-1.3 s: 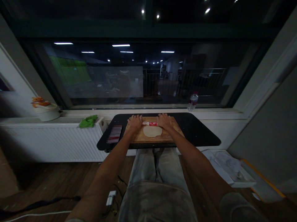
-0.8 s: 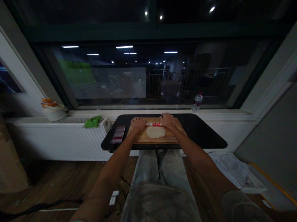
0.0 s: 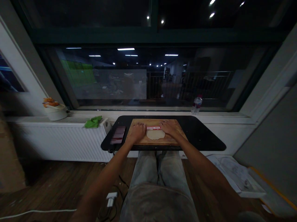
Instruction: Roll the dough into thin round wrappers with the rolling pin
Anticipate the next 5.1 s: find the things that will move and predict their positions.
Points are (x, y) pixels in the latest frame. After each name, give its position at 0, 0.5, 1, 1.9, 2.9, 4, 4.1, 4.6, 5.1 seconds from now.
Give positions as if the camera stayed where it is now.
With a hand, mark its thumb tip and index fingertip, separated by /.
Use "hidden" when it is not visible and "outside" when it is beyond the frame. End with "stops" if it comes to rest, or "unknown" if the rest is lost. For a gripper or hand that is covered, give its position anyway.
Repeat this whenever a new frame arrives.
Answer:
rolling pin with red and white label: (154, 128) (154, 129) (153, 128) (152, 127) (154, 132) (155, 137) stops
left hand: (146, 126)/(144, 127) (144, 132)/(145, 129) (145, 128)/(145, 125) (144, 125)/(144, 123) (142, 132)/(143, 130) (144, 138)/(143, 134) stops
right hand: (160, 125)/(158, 125) (160, 125)/(159, 124) (159, 122)/(158, 121) (158, 121)/(156, 120) (164, 131)/(162, 128) (165, 138)/(164, 136) (165, 139)/(164, 137) (165, 139)/(163, 137) (165, 137)/(161, 134)

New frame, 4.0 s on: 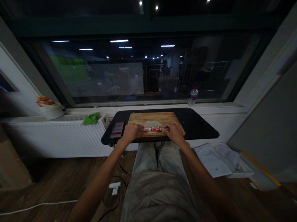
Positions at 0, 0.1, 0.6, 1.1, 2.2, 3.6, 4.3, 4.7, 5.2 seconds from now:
rolling pin with red and white label: (153, 129) (153, 130) (153, 131) (152, 129) (152, 122) (152, 127) (152, 129) (151, 130) (150, 132)
left hand: (143, 131)/(141, 128) (143, 131)/(142, 128) (142, 131)/(141, 129) (141, 130)/(141, 129) (141, 120)/(141, 120) (141, 127)/(141, 127) (139, 130)/(141, 129) stops
right hand: (163, 130)/(162, 128) (163, 130)/(162, 129) (163, 130)/(161, 129) (163, 129)/(159, 126) (160, 122)/(157, 119) (161, 125)/(159, 124) (162, 131)/(160, 129) (162, 130)/(159, 131) (162, 132)/(157, 130)

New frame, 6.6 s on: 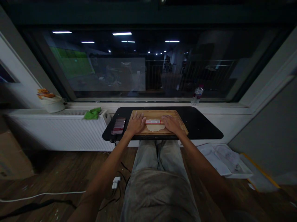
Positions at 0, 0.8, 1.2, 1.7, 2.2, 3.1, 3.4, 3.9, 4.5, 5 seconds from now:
left hand: (144, 119)/(145, 116) (144, 113)/(144, 110) (144, 116)/(144, 115) (153, 128)/(153, 118) (150, 127)/(152, 118) (145, 119)/(149, 118) (145, 118)/(148, 119) (146, 119)/(148, 120) (146, 121)/(149, 122) (145, 122)/(147, 123)
right hand: (163, 118)/(161, 118) (161, 114)/(160, 113) (161, 115)/(160, 115) (163, 116)/(164, 118) (165, 113)/(167, 118) (163, 119)/(166, 119) (166, 118)/(166, 119) (166, 119)/(166, 119) (166, 121)/(165, 122) (166, 122)/(165, 123)

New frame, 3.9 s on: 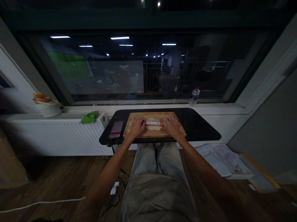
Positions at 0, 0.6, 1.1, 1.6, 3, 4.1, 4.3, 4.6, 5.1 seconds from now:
right hand: (164, 121)/(164, 121) (164, 123)/(163, 124) (164, 124)/(163, 125) (165, 124)/(163, 124) (164, 125)/(164, 125) (163, 116)/(161, 114) (162, 117)/(161, 114) (161, 116)/(159, 113) (161, 117)/(159, 111)

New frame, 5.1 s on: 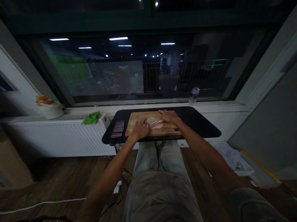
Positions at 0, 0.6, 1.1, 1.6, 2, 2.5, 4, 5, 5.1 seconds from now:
left hand: (147, 124)/(147, 124) (153, 129)/(151, 124) (148, 124)/(147, 121) (145, 117)/(143, 117) (146, 114)/(143, 116) unknown
right hand: (161, 116)/(159, 110) (161, 115)/(158, 110) (161, 115)/(159, 110) (159, 124)/(159, 117) (160, 124)/(159, 123) (156, 128)/(159, 122) unknown

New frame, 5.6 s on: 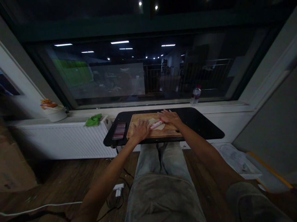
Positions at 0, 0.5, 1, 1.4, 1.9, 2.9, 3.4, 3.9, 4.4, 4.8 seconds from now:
left hand: (150, 126)/(148, 121) (145, 117)/(145, 114) (144, 122)/(144, 119) (143, 122)/(142, 122) (142, 124)/(142, 124) (143, 119)/(143, 119) (142, 116)/(141, 116) (143, 114)/(142, 117) (144, 120)/(143, 119) (145, 121)/(143, 121)
right hand: (158, 115)/(157, 113) (161, 115)/(160, 113) (160, 120)/(160, 116) (163, 122)/(162, 122) (163, 123)/(164, 123) unknown

